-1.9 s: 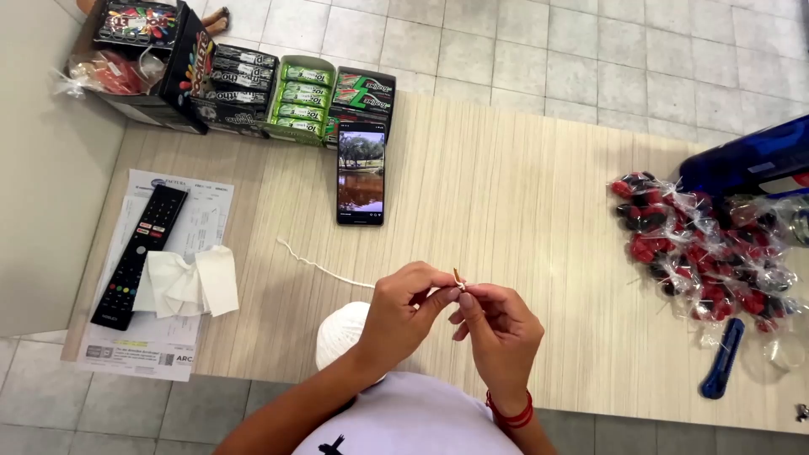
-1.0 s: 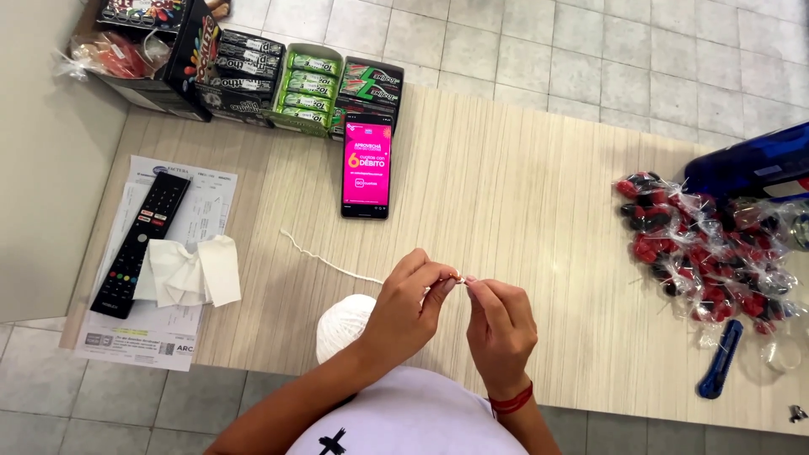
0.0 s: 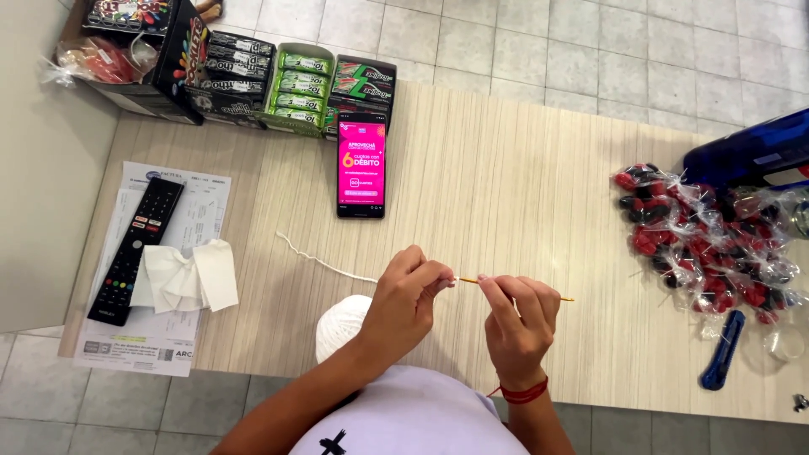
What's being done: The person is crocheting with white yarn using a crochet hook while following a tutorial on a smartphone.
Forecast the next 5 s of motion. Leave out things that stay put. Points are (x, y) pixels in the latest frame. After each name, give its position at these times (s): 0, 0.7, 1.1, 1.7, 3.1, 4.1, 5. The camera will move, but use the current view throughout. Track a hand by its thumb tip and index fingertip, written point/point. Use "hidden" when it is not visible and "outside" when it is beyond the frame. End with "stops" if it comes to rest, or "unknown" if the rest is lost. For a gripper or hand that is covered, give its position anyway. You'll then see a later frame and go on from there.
gold crochet hook: (512, 289) (487, 296) (478, 306) (467, 291) (506, 287) (469, 299) (469, 289)
white yarn strand: (451, 279) (448, 293) (448, 298) (454, 279) (451, 279) (453, 276) (462, 277)
left hand: (445, 276)/(451, 282) (443, 284)/(450, 301) (448, 290)/(448, 308) (450, 284)/(459, 269) (442, 289)/(459, 278) stops
right hand: (502, 277)/(481, 280) (475, 291)/(463, 296) (467, 303)/(457, 306) (469, 290)/(461, 280) (500, 277)/(476, 276) (467, 293)/(454, 277) (469, 286)/(468, 279)

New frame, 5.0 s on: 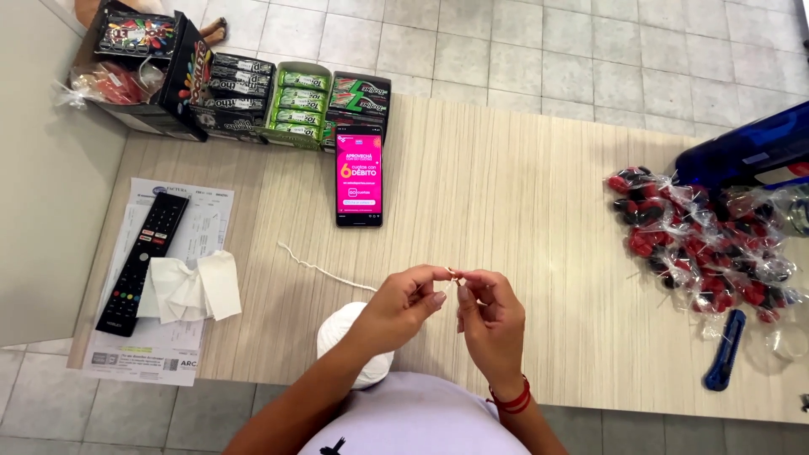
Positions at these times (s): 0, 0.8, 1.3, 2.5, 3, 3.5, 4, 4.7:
gold crochet hook: (464, 291) (507, 288) (490, 287) (460, 304) (452, 300) (453, 298) (433, 273) (432, 276)
white yarn strand: (456, 279) (447, 291) (440, 309) (443, 282) (445, 281) (446, 284) (406, 290) (402, 287)
left hand: (442, 296)/(453, 281) (435, 299)/(454, 295) (434, 308)/(444, 315) (436, 290)/(448, 280) (444, 299)/(453, 276) (435, 295)/(439, 295) (355, 231)/(326, 200) (366, 217)/(325, 188)
right hand: (463, 288)/(462, 281) (486, 278)/(467, 281) (487, 288)/(457, 299) (457, 296)/(448, 282) (451, 288)/(437, 289) (453, 281)/(442, 297) (433, 266)/(427, 279) (432, 266)/(426, 278)

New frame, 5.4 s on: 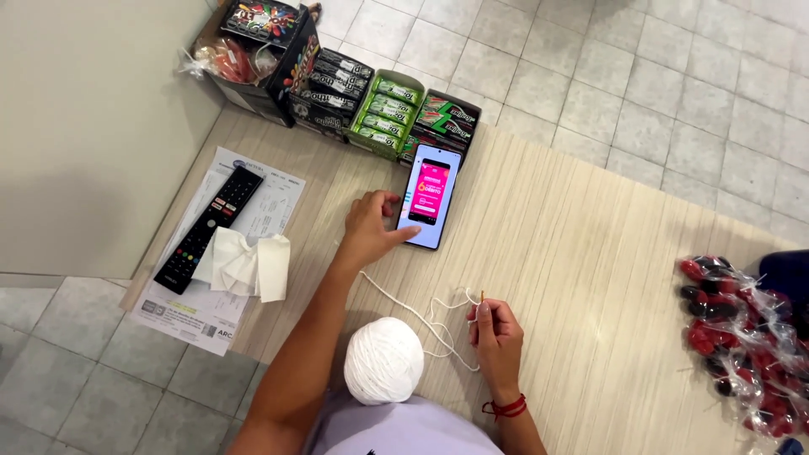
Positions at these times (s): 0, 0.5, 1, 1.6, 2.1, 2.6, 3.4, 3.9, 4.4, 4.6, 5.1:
left hand: (418, 230)/(394, 201) (419, 237)/(394, 200) (417, 233)/(396, 200) (415, 232)/(395, 203) (407, 213)/(397, 188) (422, 249)/(387, 173) (416, 233)/(400, 178) (419, 234)/(412, 185) (446, 222)/(430, 161) (452, 207)/(429, 143) (414, 220)/(398, 170)

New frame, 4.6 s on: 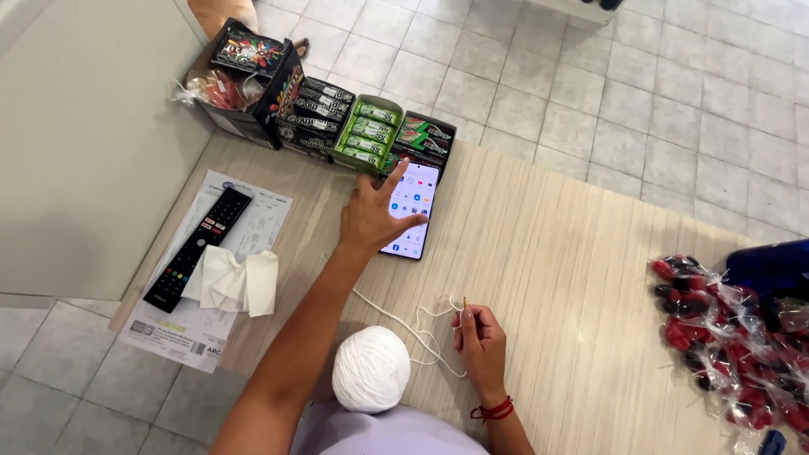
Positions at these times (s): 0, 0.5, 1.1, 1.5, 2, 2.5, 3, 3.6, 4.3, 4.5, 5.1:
gold crochet hook: (464, 318) (463, 318) (462, 322) (463, 322) (468, 325) (473, 352) (485, 319) (478, 354) stops
white yarn strand: (434, 324) (433, 323) (432, 326) (432, 327) (436, 329) (443, 351) (453, 335) (471, 349) (471, 340) (475, 338) (472, 329)
left hand: (429, 218)/(405, 161) (392, 232)/(376, 186) (402, 239)/(373, 189) (382, 208)/(371, 192) (403, 262)/(389, 266) (432, 303)/(432, 298) (370, 212)/(382, 201) (468, 344)/(485, 318) (450, 332)/(467, 328) (478, 352)/(485, 338) (472, 340)/(484, 318)
right hand: (467, 311)/(457, 322) (466, 310)/(458, 324) (464, 313)/(456, 325) (465, 314)/(455, 326) (470, 316)/(461, 330) (478, 344)/(466, 355) (487, 311)/(477, 322) (483, 345)/(470, 357) (481, 344)/(469, 355) (479, 345)/(468, 355) (477, 344)/(466, 347)

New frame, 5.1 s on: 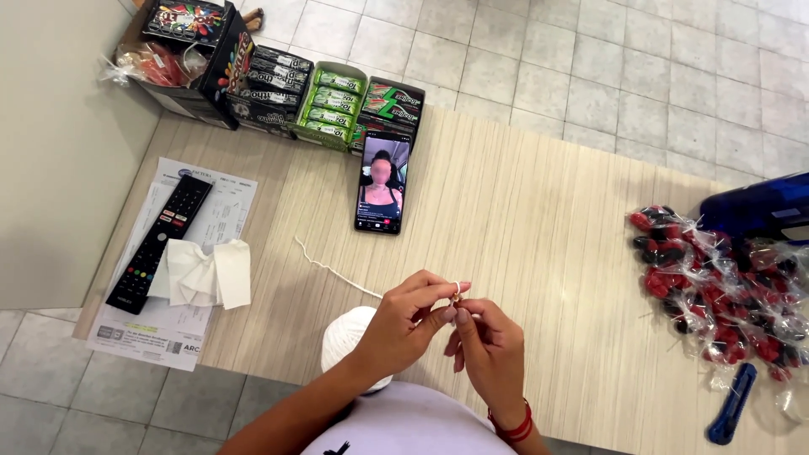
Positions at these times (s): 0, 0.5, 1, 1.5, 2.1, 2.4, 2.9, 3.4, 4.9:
gold crochet hook: (460, 318) (464, 316) (464, 320) (472, 312) (510, 311) (493, 309) (471, 315) (469, 310) (481, 315)
left hand: (455, 309)/(467, 285) (449, 306)/(462, 297) (453, 302)/(463, 279) (445, 304)/(462, 282) (436, 300)/(458, 293) (442, 303)/(457, 305) (447, 303)/(463, 285) (452, 304)/(465, 299) (450, 307)/(456, 308)
right hand: (461, 312)/(451, 316) (466, 315)/(463, 306) (463, 311)/(459, 305) (465, 304)/(464, 304) (491, 300)/(471, 299) (473, 303)/(466, 304) (465, 307)/(459, 300) (467, 300)/(462, 298) (470, 314)/(460, 302)

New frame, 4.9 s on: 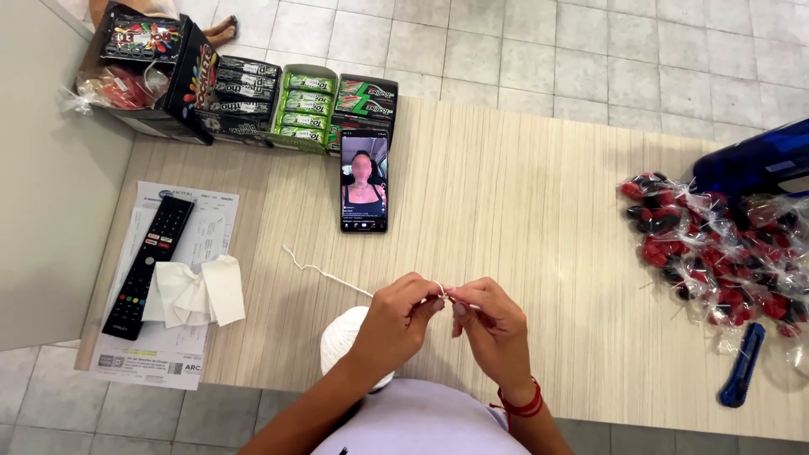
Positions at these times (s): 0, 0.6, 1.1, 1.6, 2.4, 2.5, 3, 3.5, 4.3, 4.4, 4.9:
gold crochet hook: (470, 305) (461, 299) (488, 298) (500, 296) (470, 304) (468, 305) (474, 297) (500, 297) (477, 307) (478, 309) (491, 301)
left hand: (440, 299)/(446, 299) (432, 286)/(447, 267) (432, 299)/(447, 294) (428, 289)/(442, 301) (436, 301)/(454, 286) (438, 297)/(453, 279) (444, 313)/(459, 282) (435, 307)/(451, 293) (434, 306)/(447, 310) stops
right hand: (460, 304)/(448, 293) (454, 294)/(446, 290) (467, 285)/(456, 283) (480, 288)/(460, 289) (459, 301)/(452, 297) (456, 302)/(449, 300) (466, 294)/(460, 294) (485, 286)/(466, 284) (463, 303)/(453, 308) (464, 303)/(453, 308) (471, 294)/(461, 294)

